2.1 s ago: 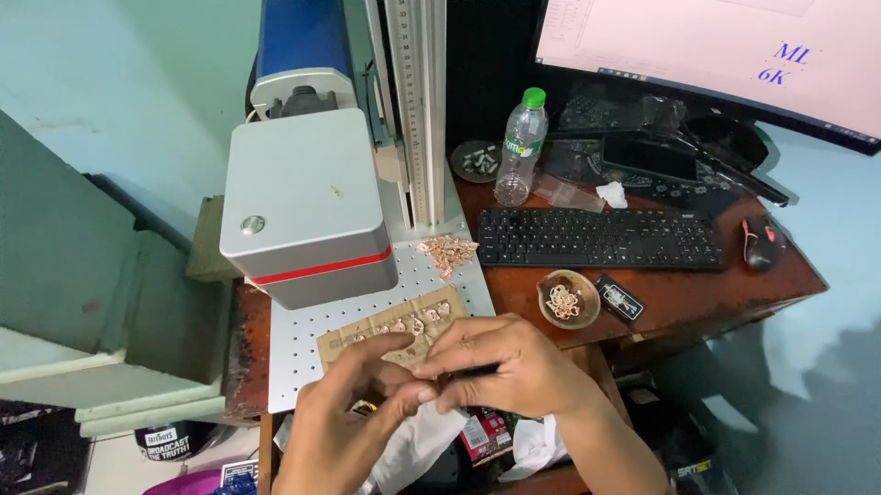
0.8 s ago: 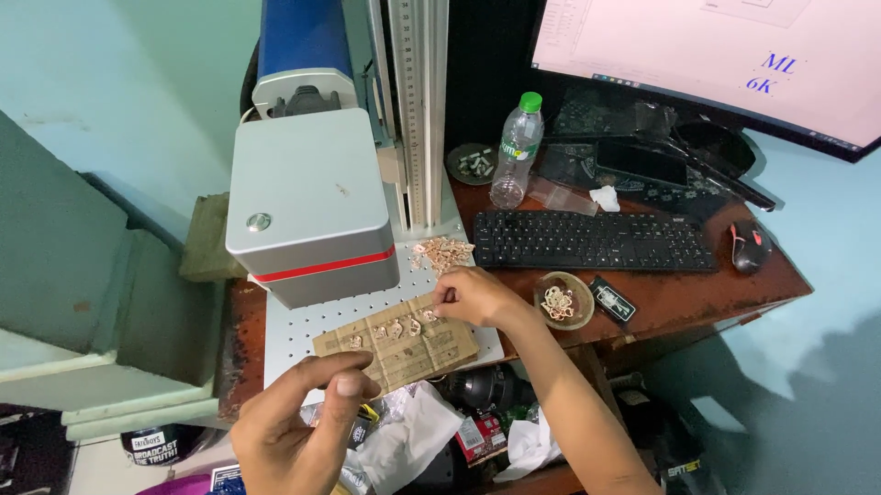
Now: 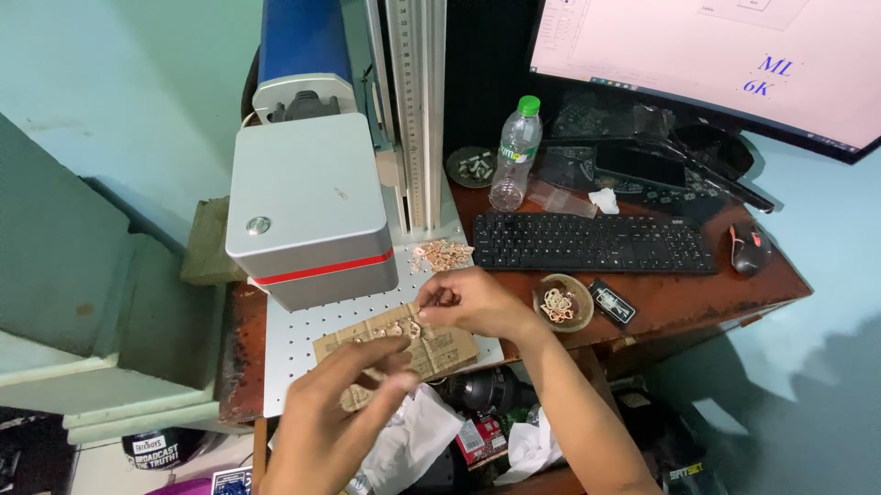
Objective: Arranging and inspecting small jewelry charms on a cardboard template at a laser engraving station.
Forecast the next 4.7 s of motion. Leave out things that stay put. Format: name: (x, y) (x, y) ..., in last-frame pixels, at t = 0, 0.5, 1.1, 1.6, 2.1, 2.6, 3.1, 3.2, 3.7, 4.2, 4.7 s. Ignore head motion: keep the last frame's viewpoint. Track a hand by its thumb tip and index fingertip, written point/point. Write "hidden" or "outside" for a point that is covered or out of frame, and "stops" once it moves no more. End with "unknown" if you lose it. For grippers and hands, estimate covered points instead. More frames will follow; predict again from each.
small rose-gold charm: (420, 311) (481, 376) (491, 388) (484, 389) (476, 398) (475, 434) (496, 441) (497, 440) (504, 416) (507, 430) (462, 359)
small rose-gold charm: (417, 318) (449, 389) (452, 405) (455, 409) (456, 418) (459, 450) (467, 457) (468, 458) (459, 439) (465, 443) (436, 366)
left hand: (410, 380)/(407, 345) (445, 406)/(450, 384) (441, 405)/(433, 417) (448, 412)/(435, 430) (446, 416)/(441, 439) (465, 443)/(458, 467) (476, 448)/(462, 480) (477, 450)/(465, 482) (448, 439)/(462, 445) (459, 442)/(473, 447) (433, 386)/(437, 379)
right hand: (421, 321)/(420, 311) (454, 402)/(456, 371) (460, 416)/(450, 396) (457, 412)/(452, 406) (459, 416)/(458, 414) (466, 436)/(460, 427) (469, 445)/(459, 435) (472, 449)/(459, 435) (465, 439)/(467, 412) (471, 457)/(473, 425) (439, 382)/(427, 358)

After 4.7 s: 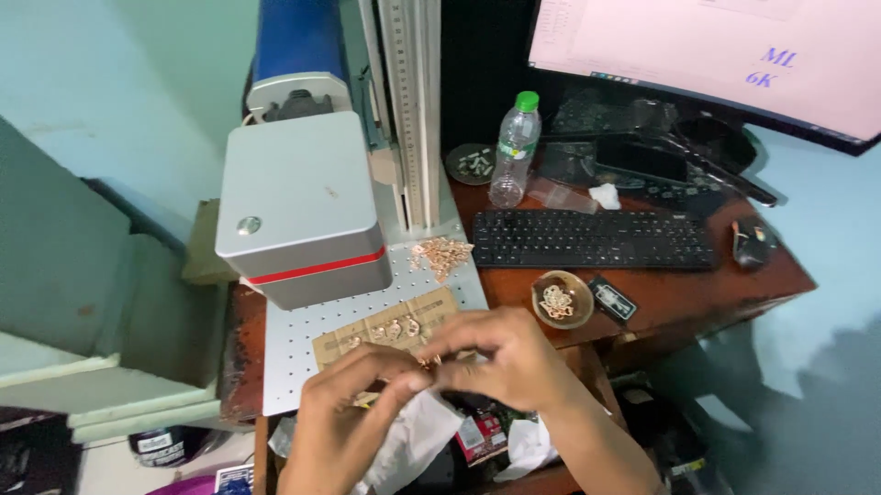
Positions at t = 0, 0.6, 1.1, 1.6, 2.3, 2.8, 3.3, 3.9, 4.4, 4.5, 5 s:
small rose-gold charm: (434, 362) (441, 256) hidden hidden hidden hidden hidden hidden hidden hidden hidden
small rose-gold charm: (424, 366) (437, 258) hidden hidden hidden hidden hidden hidden hidden hidden hidden
small rose-gold charm: (412, 326) (412, 326) (404, 325) (395, 321) (401, 330) (406, 337) (446, 347) (475, 363) (463, 385) (457, 391) (460, 409)
small rose-gold charm: (392, 330) (392, 330) (392, 330) (392, 330) (389, 331) (394, 327) (430, 354) (435, 376) (438, 394) (444, 396) (449, 409)
left hand: (426, 386)/(430, 378) (355, 366)/(371, 375) (349, 369)/(367, 379) (351, 371)/(369, 381) (356, 370)/(373, 379) (370, 374)/(381, 377) (446, 382)/(435, 360) (434, 396)/(439, 380) (435, 408)/(438, 413) (441, 411)/(441, 415) (444, 421)/(447, 423)
right hand: (432, 381)/(420, 357) (447, 265)/(443, 247) (408, 331)/(411, 322) (397, 331)/(389, 320) (393, 331)/(384, 314) (392, 326)/(389, 324) (433, 354)/(432, 343) (465, 391)/(458, 366) (465, 397)/(457, 385) (461, 406)/(453, 390) (461, 421)/(446, 394)

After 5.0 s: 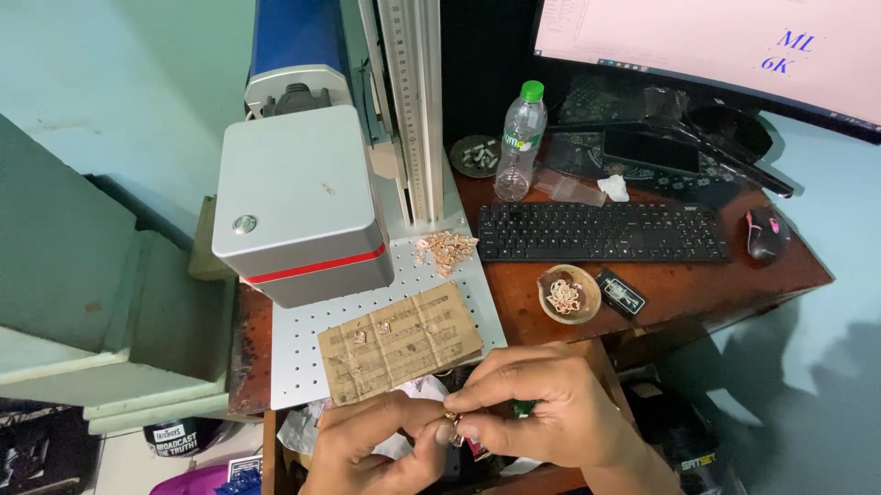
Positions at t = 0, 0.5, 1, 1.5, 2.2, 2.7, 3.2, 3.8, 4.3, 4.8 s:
small rose-gold charm: (456, 429) (459, 429) (476, 443) (477, 439) (470, 431) (468, 445) (473, 454) (473, 454) (463, 445) (425, 296)
small rose-gold charm: (449, 417) (453, 423) (467, 438) (467, 436) (460, 430) (459, 443) (462, 453) (463, 455) (456, 442) (421, 297)
left hand: (447, 421)/(449, 424) (452, 427)/(466, 422) (466, 444)/(481, 430) (467, 438)/(480, 425) (465, 433)/(466, 433) (463, 444)/(463, 438) (465, 451)/(470, 446) (465, 453)/(473, 451) (461, 446)/(466, 438) (421, 299)/(438, 308)
right hand: (464, 422)/(449, 395) (466, 418)/(458, 404) (473, 436)/(477, 415) (480, 433)/(477, 412) (471, 419)/(459, 412) (473, 429)/(456, 426) (482, 437)/(457, 436) (482, 435)/(457, 435) (466, 436)/(447, 428) (426, 304)/(422, 295)

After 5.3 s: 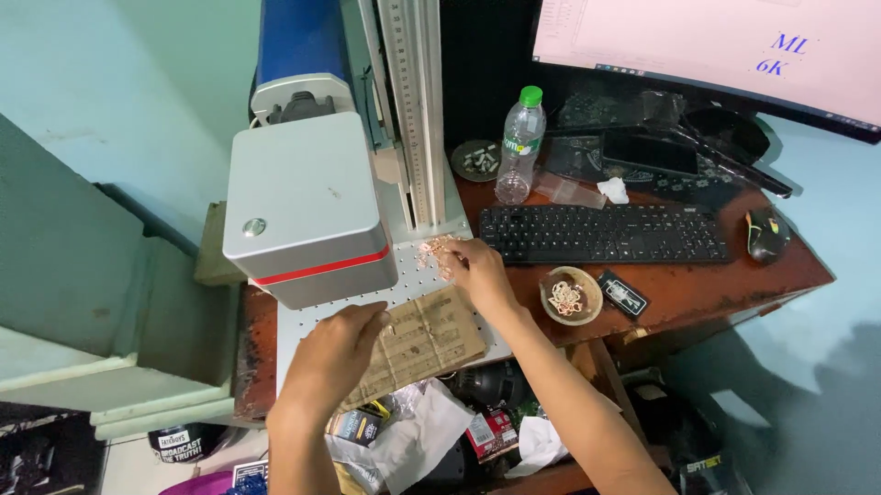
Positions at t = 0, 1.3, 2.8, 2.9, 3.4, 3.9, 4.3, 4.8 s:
small rose-gold charm: hidden hidden (446, 368) (446, 376) (452, 407) (446, 429) (448, 341) (432, 248)
small rose-gold charm: hidden hidden (432, 377) (434, 384) (435, 409) (436, 431) (414, 391) (394, 353)
left hand: (383, 318)/(380, 333) (343, 332)/(335, 313) (435, 378)/(437, 364) (438, 383)/(442, 374) (442, 407)/(456, 416) (439, 414)/(450, 424) (421, 395)/(435, 379) (394, 362)/(394, 337)
right hand: (449, 258)/(446, 254) (360, 348)/(356, 340) (455, 371)/(439, 326) (455, 376)/(446, 358) (449, 425)/(445, 399) (447, 413)/(442, 408) (455, 337)/(447, 342) (441, 256)/(430, 246)

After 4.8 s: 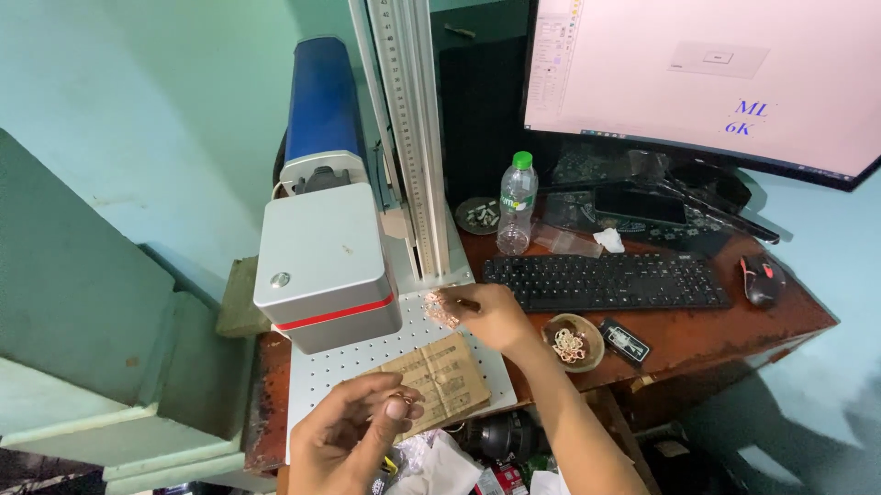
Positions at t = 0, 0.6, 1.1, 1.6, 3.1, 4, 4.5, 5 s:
small rose-gold charm: (401, 397) (424, 423) (425, 425) (442, 298) hidden hidden hidden hidden
left hand: (401, 406)/(401, 382) (425, 430)/(409, 404) (428, 437)/(416, 403) (344, 429)/(359, 419) outside/(258, 474) (300, 473)/(287, 446) (359, 472)/(339, 445) (382, 470)/(348, 451)
right hand: (446, 306)/(436, 297) (440, 431)/(430, 420) (437, 424)/(432, 418) (454, 303)/(442, 296) (533, 357)/(556, 362) (519, 367)/(515, 340) (462, 443)/(440, 352) (474, 426)/(476, 326)

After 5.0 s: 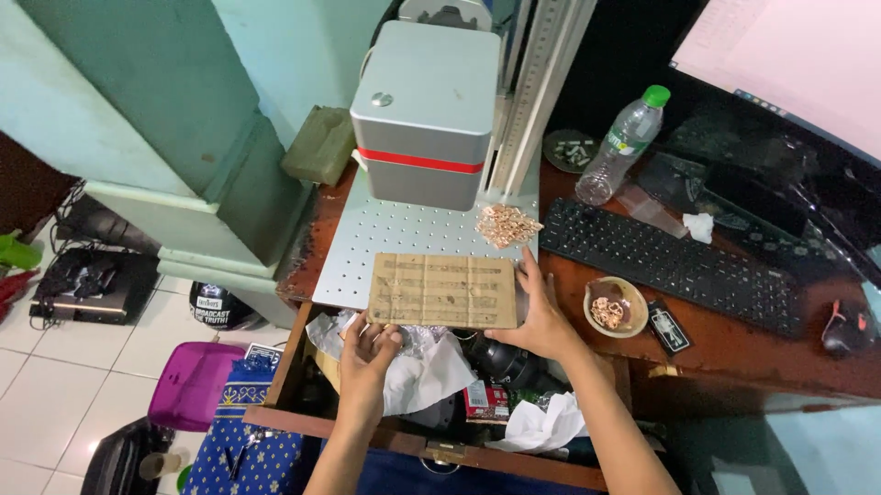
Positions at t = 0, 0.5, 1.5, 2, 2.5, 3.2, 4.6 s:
brown cardboard template: (443, 290) (453, 319) (423, 392) hidden hidden (484, 474) (493, 470)
small rose-gold charm: hidden hidden hidden hidden (596, 319) (482, 413) (486, 416)
left hand: (394, 334)/(368, 310) (441, 373)/(417, 364) (416, 406)/(423, 379) unknown
right hand: (489, 335)/(528, 247) (501, 371)/(553, 287) (562, 431)/(584, 349) (604, 309)/(599, 303) (601, 329)/(591, 320) (498, 422)/(493, 407) (501, 408)/(506, 405)

